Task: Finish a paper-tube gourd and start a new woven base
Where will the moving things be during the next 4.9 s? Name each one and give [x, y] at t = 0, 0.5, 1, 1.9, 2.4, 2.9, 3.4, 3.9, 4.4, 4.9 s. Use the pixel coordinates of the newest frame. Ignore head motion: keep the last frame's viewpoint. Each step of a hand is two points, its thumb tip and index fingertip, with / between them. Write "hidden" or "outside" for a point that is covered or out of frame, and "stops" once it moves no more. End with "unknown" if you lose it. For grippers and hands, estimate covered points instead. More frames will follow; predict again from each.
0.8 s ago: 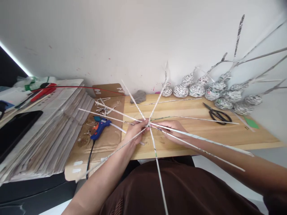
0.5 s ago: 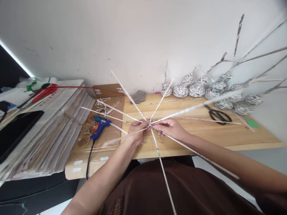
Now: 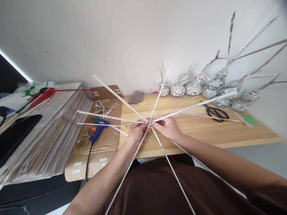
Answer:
left hand: [151, 120]/[149, 120] [150, 128]/[149, 117] [151, 121]/[148, 122] [153, 123]/[151, 128] [153, 125]/[151, 126] [153, 126]/[151, 127] [151, 122]/[148, 123] [153, 123]/[150, 125] [153, 123]/[149, 124] [153, 124]/[152, 126]
right hand: [152, 123]/[151, 124] [154, 119]/[156, 120] [153, 123]/[154, 124] [153, 125]/[154, 129] [153, 126]/[152, 129] [152, 125]/[153, 127] [151, 123]/[150, 124] [152, 125]/[151, 126] [153, 126]/[153, 126] [154, 125]/[154, 125]

